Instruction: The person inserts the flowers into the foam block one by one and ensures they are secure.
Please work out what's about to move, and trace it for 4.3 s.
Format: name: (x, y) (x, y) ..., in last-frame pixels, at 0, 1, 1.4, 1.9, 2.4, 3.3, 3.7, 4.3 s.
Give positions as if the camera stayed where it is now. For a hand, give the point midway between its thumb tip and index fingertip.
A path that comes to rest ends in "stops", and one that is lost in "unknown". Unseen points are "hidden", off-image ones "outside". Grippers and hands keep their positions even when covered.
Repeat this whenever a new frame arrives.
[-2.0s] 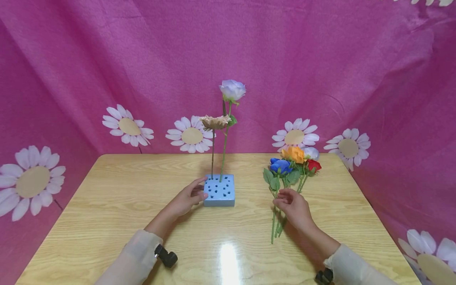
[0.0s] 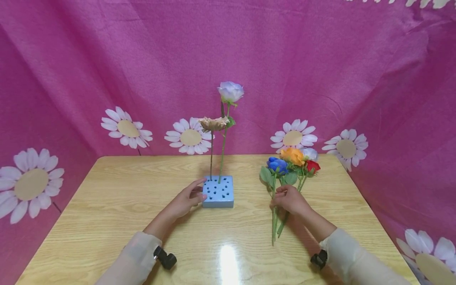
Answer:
blue artificial rose: (275, 180) (264, 176) (262, 177) (260, 177) (260, 173) (260, 161) (257, 154) (255, 146)
right hand: (274, 195) (267, 189) (264, 191) (260, 194) (258, 197) (255, 190) (253, 185) (250, 178)

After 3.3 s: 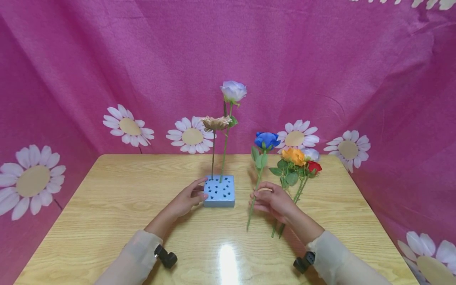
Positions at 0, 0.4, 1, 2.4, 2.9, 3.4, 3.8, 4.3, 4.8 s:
blue artificial rose: (262, 162) (260, 154) (258, 147) (251, 133) (248, 129) (245, 128) (243, 129) (239, 133) (239, 136)
right hand: (256, 190) (254, 185) (251, 178) (243, 163) (240, 160) (237, 158) (236, 159) (233, 162) (233, 165)

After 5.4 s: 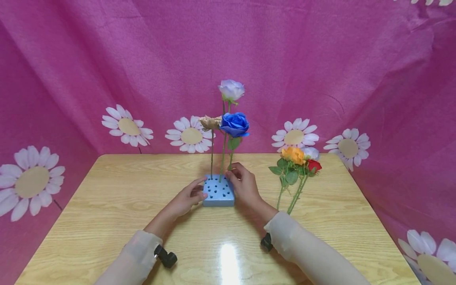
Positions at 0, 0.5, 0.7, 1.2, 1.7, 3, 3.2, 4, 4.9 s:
right hand: (230, 170) (230, 170) (230, 170) (232, 169) (236, 170) (250, 175) (254, 176) (268, 180) (282, 188)

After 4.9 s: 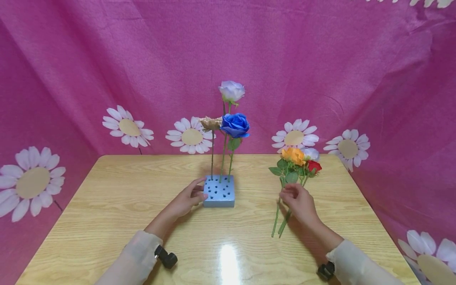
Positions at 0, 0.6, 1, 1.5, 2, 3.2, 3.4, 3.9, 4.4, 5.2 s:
orange artificial rose: (289, 169) (289, 169) (288, 169) (285, 170) (285, 169) (284, 169) (283, 168) (282, 168) (280, 164) (275, 149)
right hand: (282, 189) (280, 194) (279, 195) (279, 195) (279, 195) (274, 188) (274, 189) (270, 191) (266, 192) (260, 191)

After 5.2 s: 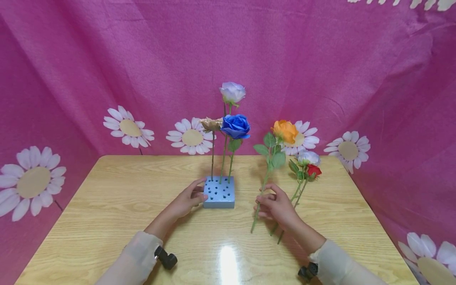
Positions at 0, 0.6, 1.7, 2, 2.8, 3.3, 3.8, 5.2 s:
orange artificial rose: (275, 150) (273, 144) (270, 141) (266, 144) (247, 135) (239, 129) (233, 124) (220, 130)
right hand: (261, 193) (258, 191) (251, 192) (248, 192) (234, 186) (227, 180) (220, 173) (213, 174)

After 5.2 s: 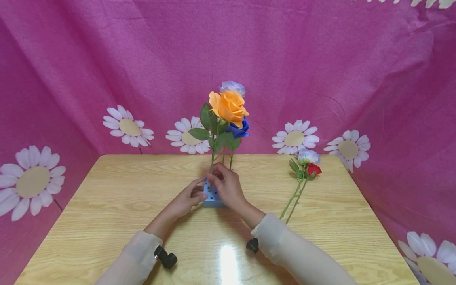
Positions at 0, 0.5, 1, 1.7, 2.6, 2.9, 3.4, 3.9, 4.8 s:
right hand: (212, 173) (212, 176) (211, 177) (212, 179) (219, 179) (224, 180) (231, 182) (241, 183) (262, 186)

